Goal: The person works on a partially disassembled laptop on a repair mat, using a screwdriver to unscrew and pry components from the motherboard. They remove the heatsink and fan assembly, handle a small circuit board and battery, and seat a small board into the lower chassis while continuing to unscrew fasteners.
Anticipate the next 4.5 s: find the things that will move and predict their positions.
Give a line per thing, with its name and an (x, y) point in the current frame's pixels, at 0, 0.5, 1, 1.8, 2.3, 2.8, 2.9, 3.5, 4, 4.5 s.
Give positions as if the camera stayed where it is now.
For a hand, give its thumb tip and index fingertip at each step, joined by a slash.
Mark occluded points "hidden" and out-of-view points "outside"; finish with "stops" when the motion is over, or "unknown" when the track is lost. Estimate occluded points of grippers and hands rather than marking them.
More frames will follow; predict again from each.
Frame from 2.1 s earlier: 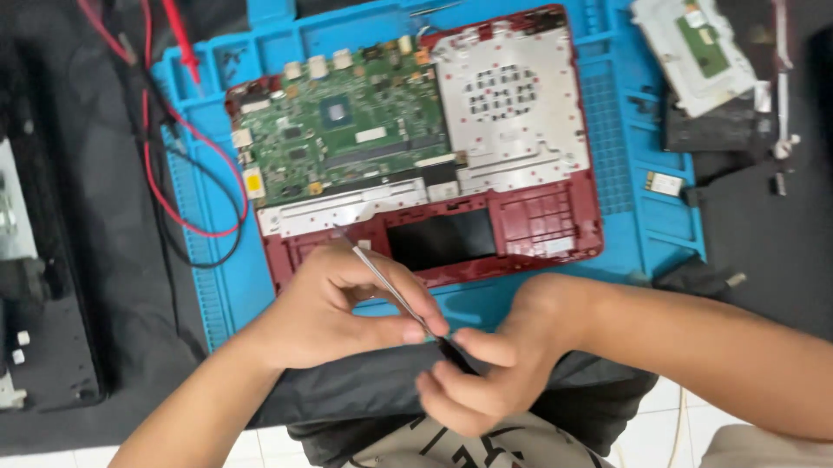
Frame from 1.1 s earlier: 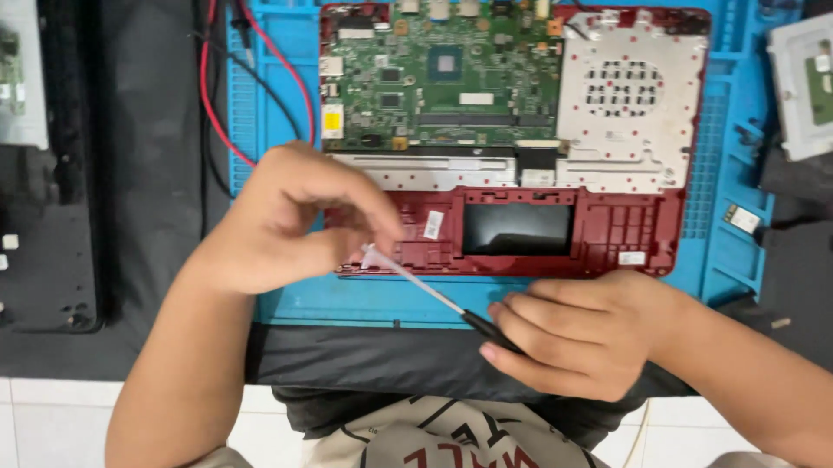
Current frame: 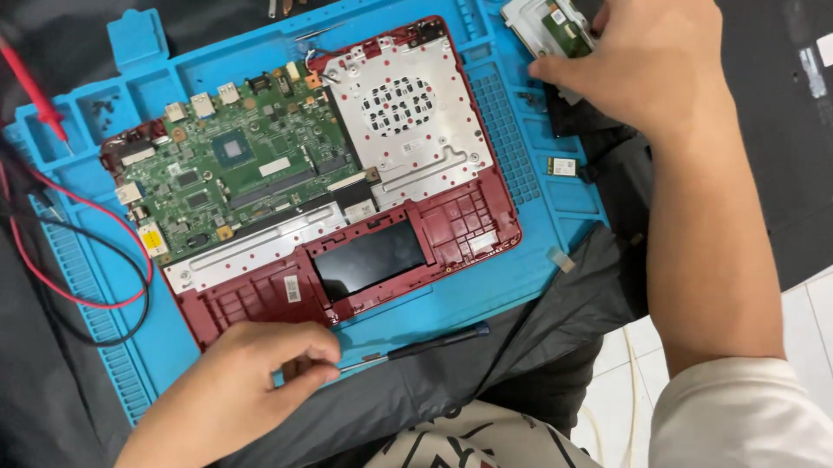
black and blue screwdriver: (397, 352) (413, 362) stops
silver touchpad with green circuit board: (553, 36) (551, 43) (595, 47) (591, 22) (536, 297) (472, 318) (458, 301) (397, 316) (340, 284) (335, 281)
red laptop chassis with motherboard: (312, 185) (312, 185) (312, 185) (312, 185) (307, 221) (286, 230) (292, 232) (299, 222) (298, 227) (309, 218)
left hand: (333, 379)/(332, 361) (357, 379)/(353, 358) (343, 363)/(351, 332) (343, 338)/(333, 312) (345, 352)/(328, 324) (327, 356)/(335, 326) (330, 357)/(341, 324) (340, 344)/(348, 297) (337, 343)/(327, 307) (344, 344)/(328, 307)
right hand: (549, 73)/(601, 36) (549, 79)/(594, 38) (575, 81)/(575, 73) (568, 76)/outside (569, 284)/(558, 257) (512, 283)/(509, 271) (503, 285)/(498, 259) (467, 336)/(432, 281) (412, 327)/(422, 317) (407, 316)/(384, 269)

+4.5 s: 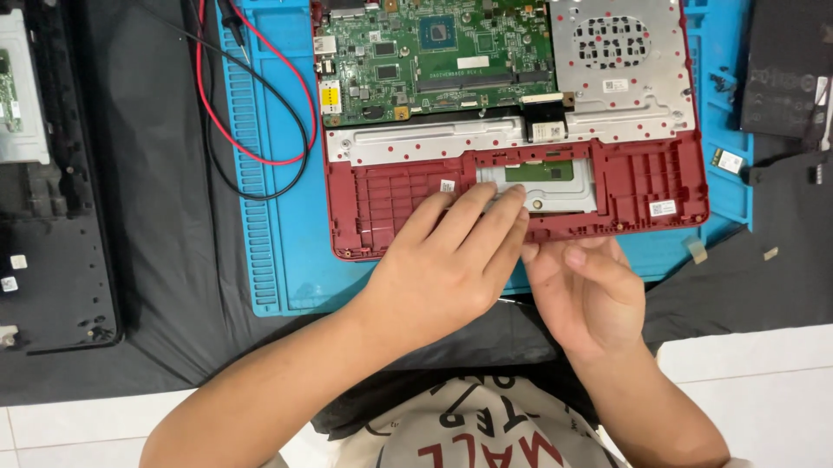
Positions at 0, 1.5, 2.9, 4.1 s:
left hand: (508, 254)/(511, 209) (468, 235)/(479, 194) (476, 223)/(483, 196) (464, 307)/(459, 242)
right hand: (575, 248)/(562, 194) (557, 240)/(565, 188) (553, 220)/(555, 161) (660, 261)/(587, 202)

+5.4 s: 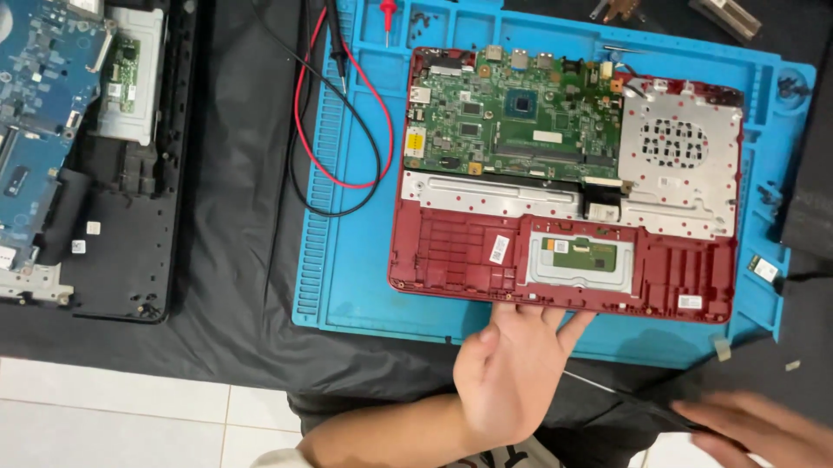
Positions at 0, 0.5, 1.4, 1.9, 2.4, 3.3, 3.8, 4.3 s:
black and blue screwdriver: hidden hidden (587, 21) (677, 196) (742, 322) hidden hidden (767, 343)
silver touchpad with green circuit board: (581, 260) (573, 261) (591, 270) (570, 247) (568, 242) (566, 244) (571, 242) (571, 236)
red laptop chassis with motherboard: (570, 182) (561, 178) (579, 182) (556, 165) (559, 167) (555, 173) (561, 167) (566, 161)
left hand: (486, 331)/(535, 262) (498, 353)/(525, 248) (533, 384)/(505, 270) (516, 356)/(468, 259) (558, 344)/(516, 295) (573, 323)/(583, 320) (581, 322)/(593, 318) (567, 313)/(581, 310)

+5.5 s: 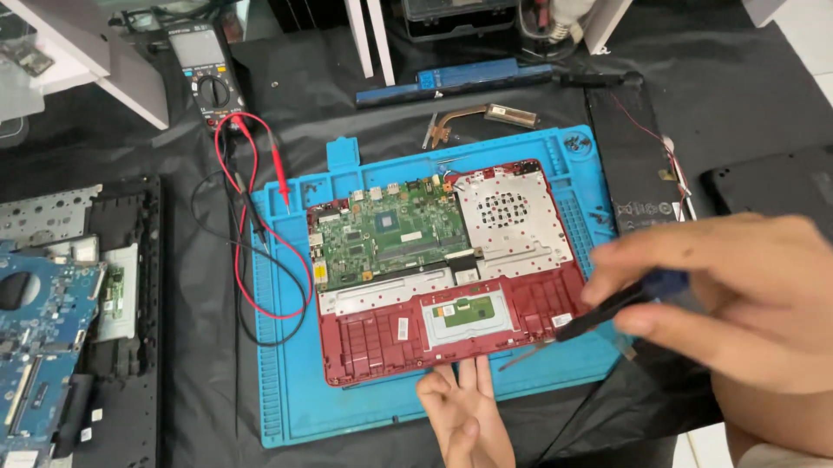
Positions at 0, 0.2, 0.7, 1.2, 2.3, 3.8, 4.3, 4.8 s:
black and blue screwdriver: (581, 325) (604, 307) (551, 250) (521, 257) (552, 286) hidden hidden (566, 308)
left hand: (470, 418)/(445, 383) (475, 428)/(458, 392) (473, 434)/(477, 395) (479, 436)/(482, 401) (492, 408)/(476, 366) (482, 390)/(489, 395) (484, 390)/(497, 396) (489, 393)/(499, 386)
right hand: (635, 324)/(607, 266) (652, 278)/(643, 213) (610, 216)/(612, 156) (563, 235)/(551, 176) (591, 221)/(574, 166) unknown

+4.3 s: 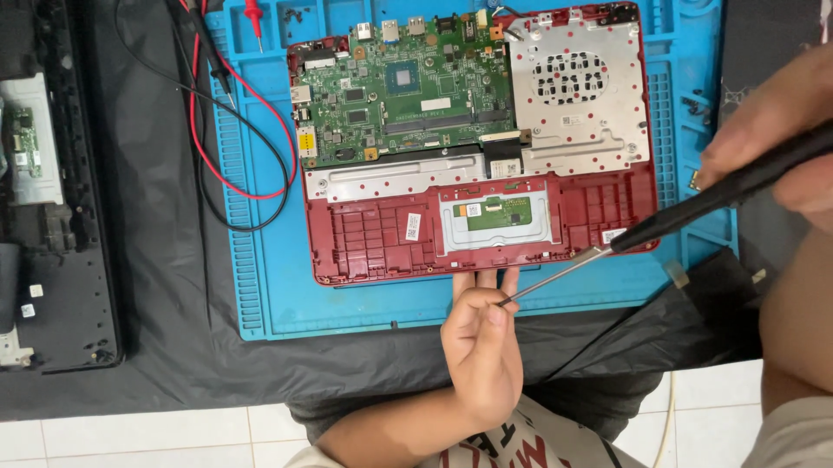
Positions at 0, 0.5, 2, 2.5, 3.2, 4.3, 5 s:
black and blue screwdriver: hidden (645, 228) (617, 164) (574, 133) (554, 172) (573, 164) (576, 175)
silver touchpad with green circuit board: (496, 220) (497, 218) (494, 254) (480, 262) (494, 276) (501, 278) (505, 272)
red laptop chassis with motherboard: (471, 143) (472, 142) (468, 180) (452, 180) (466, 193) (472, 195) (477, 191)
left hand: (496, 307)/(510, 314) (499, 308)/(513, 301) (501, 358)/(488, 295) (477, 330)/(478, 272) (463, 324)/(483, 265) (450, 325)/(486, 246) (450, 325)/(486, 246)

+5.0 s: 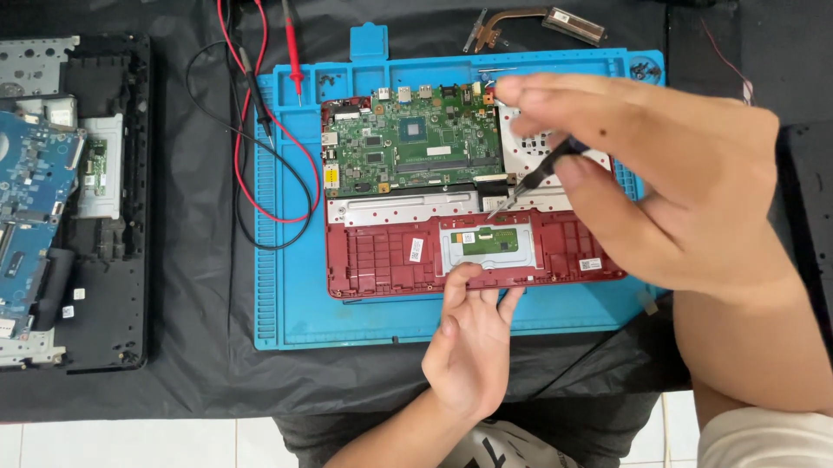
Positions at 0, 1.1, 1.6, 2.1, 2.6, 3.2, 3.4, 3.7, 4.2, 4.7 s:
black and blue screwdriver: (534, 177) (526, 185) (529, 173) (524, 186) (515, 173) (541, 147) (563, 139) (542, 166) (487, 186) (490, 171)
left hand: (446, 323)/(477, 264) (441, 322)/(476, 265) (430, 319)/(476, 269) (428, 318)/(478, 270) (416, 318)/(471, 270) (456, 325)/(480, 292) (476, 412)/(518, 381) (536, 402)/(512, 315) (499, 359)/(476, 284) (470, 381)/(462, 301)
right hand: (529, 160)/(547, 100) (540, 154)/(544, 106) (533, 164)/(538, 105) (547, 165)/(527, 125) (523, 166)/(504, 113) (567, 125)/(573, 52) (588, 106)/(605, 36) (549, 134)/(557, 77) (494, 167)/(499, 111) (501, 157)/(505, 102)

